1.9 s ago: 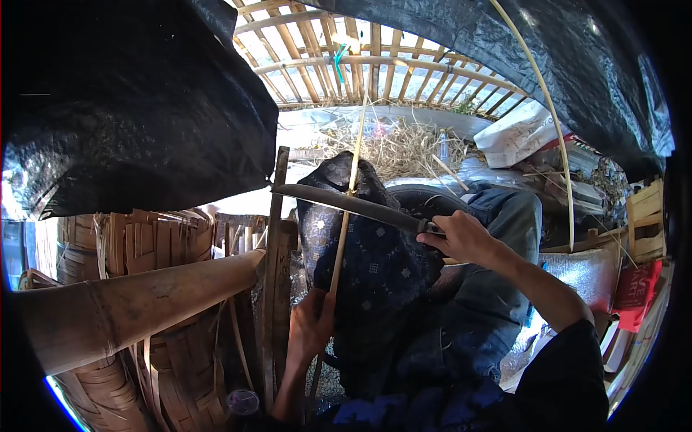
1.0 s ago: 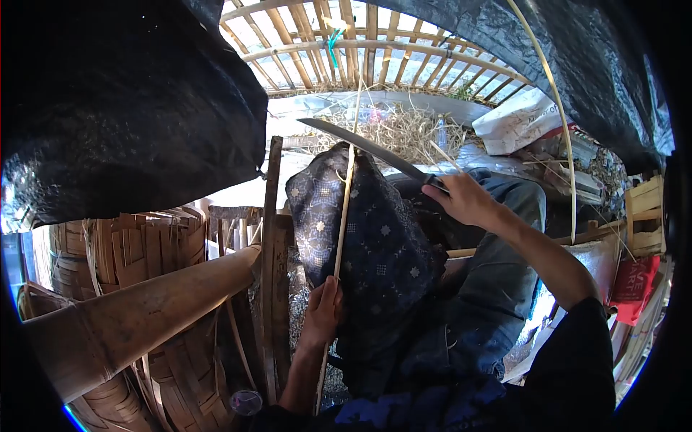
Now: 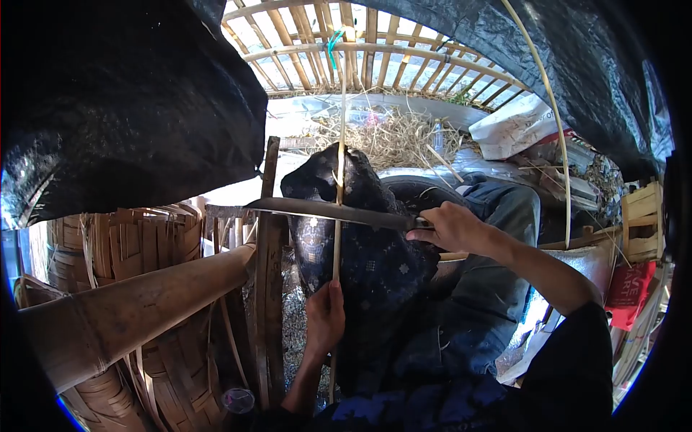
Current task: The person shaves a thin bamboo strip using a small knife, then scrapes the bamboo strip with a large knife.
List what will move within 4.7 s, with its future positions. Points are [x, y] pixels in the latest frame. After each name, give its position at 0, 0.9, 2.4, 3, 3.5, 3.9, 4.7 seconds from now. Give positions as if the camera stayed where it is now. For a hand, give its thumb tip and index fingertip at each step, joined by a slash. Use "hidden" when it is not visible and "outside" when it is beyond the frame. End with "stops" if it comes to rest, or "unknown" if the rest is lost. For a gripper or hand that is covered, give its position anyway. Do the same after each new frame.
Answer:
large long-bladed knife: [348, 214] [343, 230] [352, 197] [342, 243] [339, 245] [357, 187] [346, 240]
thin bamboo strip: [337, 238] [338, 242] [348, 245] [348, 241] stops
left hand: [334, 281]/[339, 304] [335, 282]/[340, 301] [348, 286]/[348, 301] [348, 290]/[345, 309] stops
right hand: [410, 236]/[436, 226] [408, 250]/[436, 240] [407, 231]/[436, 231] [410, 250]/[438, 241] [407, 259]/[434, 243] [415, 214]/[440, 215] [416, 255]/[441, 247]

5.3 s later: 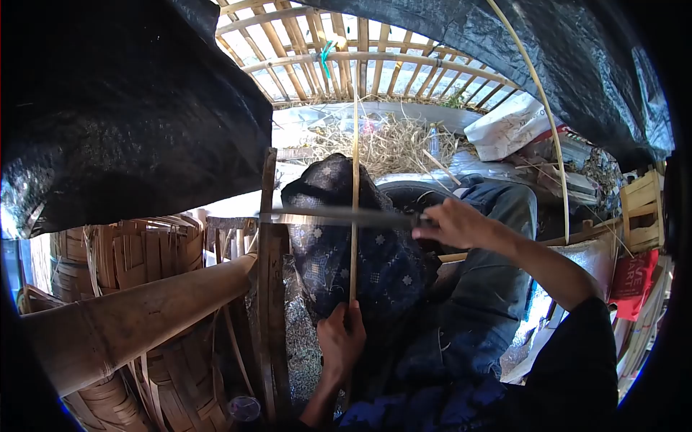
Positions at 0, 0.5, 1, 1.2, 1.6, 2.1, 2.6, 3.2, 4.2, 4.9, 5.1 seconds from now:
large long-bladed knife: [353, 217] [349, 222] [333, 231] [338, 231] [338, 250] [338, 241] [335, 266] [335, 232] [338, 270] [335, 218] [339, 267]
thin bamboo strip: [354, 246] [345, 241] [333, 247] [335, 249] [337, 253] [338, 257] [338, 255] [339, 254] [341, 252] stops
left hand: [353, 301]/[352, 319] [343, 292]/[344, 315] [327, 293]/[334, 317] [331, 290]/[337, 312] [329, 297]/[337, 322] [331, 298]/[335, 323] [335, 301]/[339, 325] [338, 300]/[345, 324] [340, 307]/[346, 332] stops
right hand: [415, 234]/[437, 225] [415, 245]/[438, 244] [398, 249]/[425, 243] [401, 254]/[429, 249] [405, 274]/[434, 268] [403, 265]/[432, 259] [404, 276]/[431, 267] [402, 257]/[429, 248] [409, 279]/[435, 259] [399, 242]/[426, 234] [413, 271]/[435, 248]

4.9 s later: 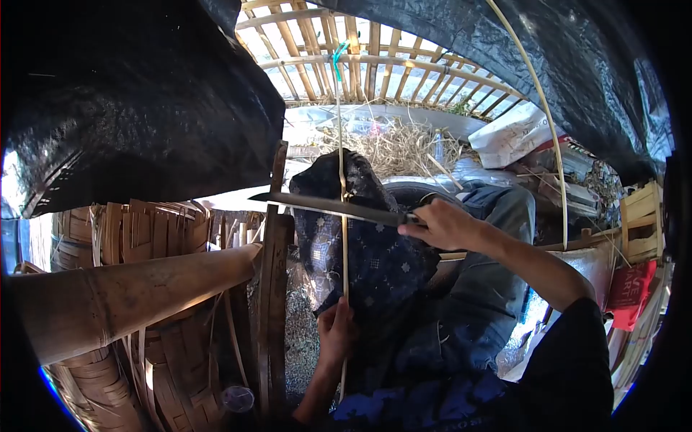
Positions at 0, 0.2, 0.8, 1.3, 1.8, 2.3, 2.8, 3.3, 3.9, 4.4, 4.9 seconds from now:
large long-bladed knife: [342, 208] [343, 257] [350, 185] [348, 181] [349, 184] [349, 199] [359, 167] [381, 171] [387, 192] [384, 207] [380, 210]
thin bamboo strip: [345, 240] [346, 237] [351, 241] [352, 236] [352, 237] [352, 237] [352, 233] [346, 238] [365, 228] [358, 234] [355, 242]
left hand: [343, 297]/[348, 320] [341, 299]/[347, 322] [349, 300]/[355, 323] [347, 299]/[356, 323] [353, 297]/[360, 320] [349, 301]/[356, 323] [347, 299]/[354, 322] [338, 325]/[334, 341] [360, 272]/[351, 281] [359, 257]/[357, 264] [350, 318]/[360, 333]
right hand: [401, 233]/[427, 230] [414, 264]/[436, 244] [407, 216]/[435, 218] [404, 204]/[429, 203] [405, 202]/[430, 203] [410, 223]/[432, 215] [416, 193]/[440, 197] [434, 211]/[452, 221] [451, 250]/[457, 240] [445, 258]/[458, 257] [433, 251]/[451, 256]

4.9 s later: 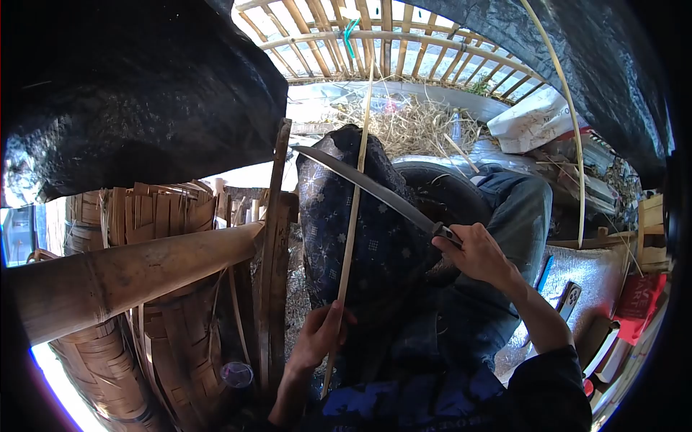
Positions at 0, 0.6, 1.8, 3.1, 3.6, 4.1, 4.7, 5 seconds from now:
large long-bladed knife: [381, 192] [363, 240] [357, 233] [341, 229] [334, 218] [361, 160] [345, 220] [341, 202]
left hand: [342, 304]/[353, 319] [348, 274]/[351, 298] [356, 279]/[352, 294] [343, 275]/[344, 301] [339, 292]/[344, 315] [337, 274]/[338, 303] [336, 276]/[338, 305] [336, 288]/[337, 317]
right hand: [435, 240]/[455, 246] [434, 268]/[454, 262] [419, 273]/[446, 271] [406, 263]/[435, 263] [395, 252]/[427, 251] [416, 207]/[435, 213] [407, 257]/[431, 259] [398, 240]/[431, 251]

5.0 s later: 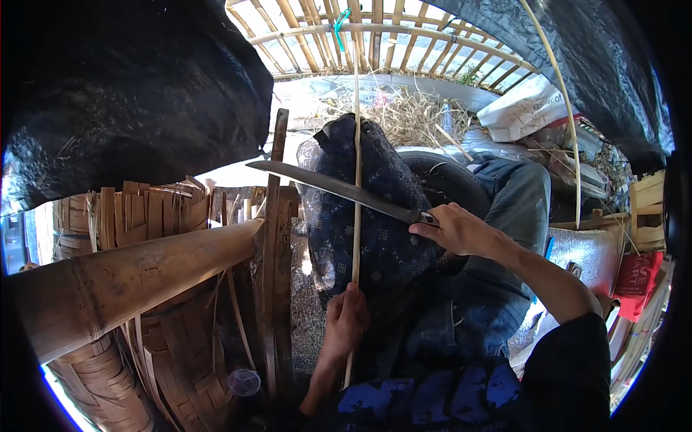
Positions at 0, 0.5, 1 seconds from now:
large long-bladed knife: [348, 192] [346, 168] [370, 154]
left hand: [350, 283]/[353, 313] [351, 298]/[352, 329] [357, 278]/[358, 302]
right hand: [411, 228]/[442, 237] [402, 206]/[432, 210] [432, 201]/[453, 205]

